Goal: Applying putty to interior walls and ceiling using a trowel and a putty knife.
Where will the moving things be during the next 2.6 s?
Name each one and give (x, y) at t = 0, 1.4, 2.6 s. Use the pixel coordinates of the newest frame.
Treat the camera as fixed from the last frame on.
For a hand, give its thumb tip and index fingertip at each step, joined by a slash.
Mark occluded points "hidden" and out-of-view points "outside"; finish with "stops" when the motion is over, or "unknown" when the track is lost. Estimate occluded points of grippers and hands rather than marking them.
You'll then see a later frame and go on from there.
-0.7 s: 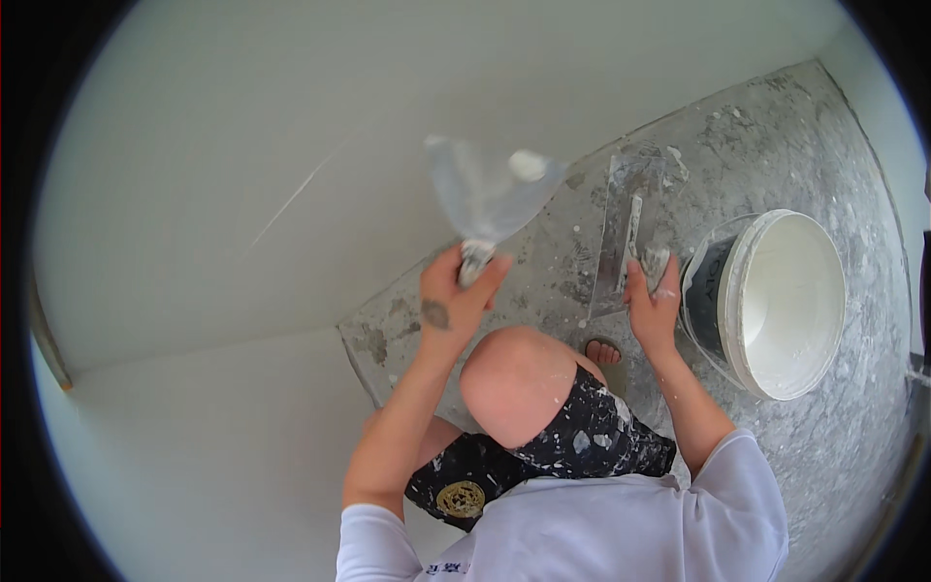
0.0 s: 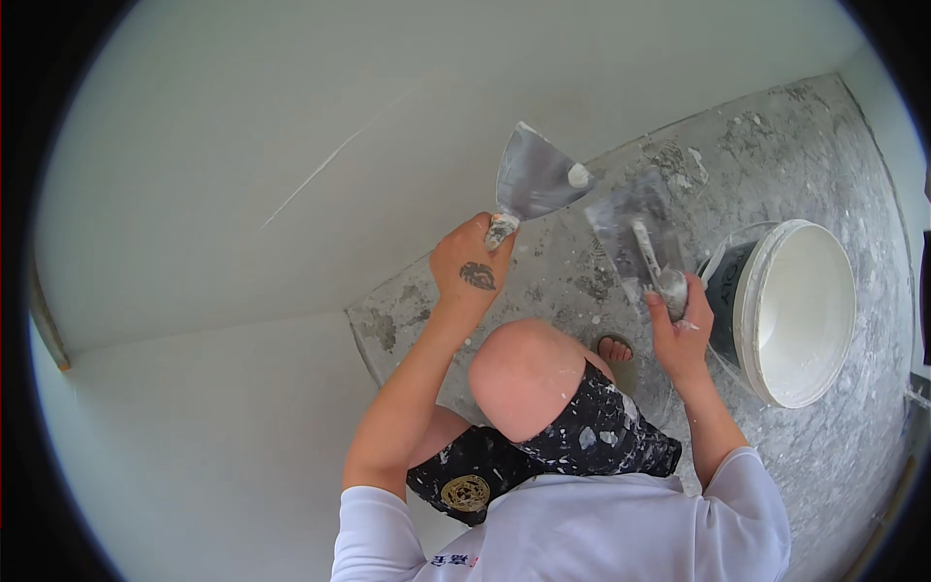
wide metal putty knife: (531, 182) (503, 259) (462, 266)
rectangular steel plastering trowel: (644, 244) (556, 239) (659, 71)
left hand: (513, 232)/(493, 230) (480, 292)/(488, 310) (439, 302)/(458, 323)
right hand: (654, 290)/(674, 276) (564, 244)/(569, 240) (674, 67)/(666, 69)

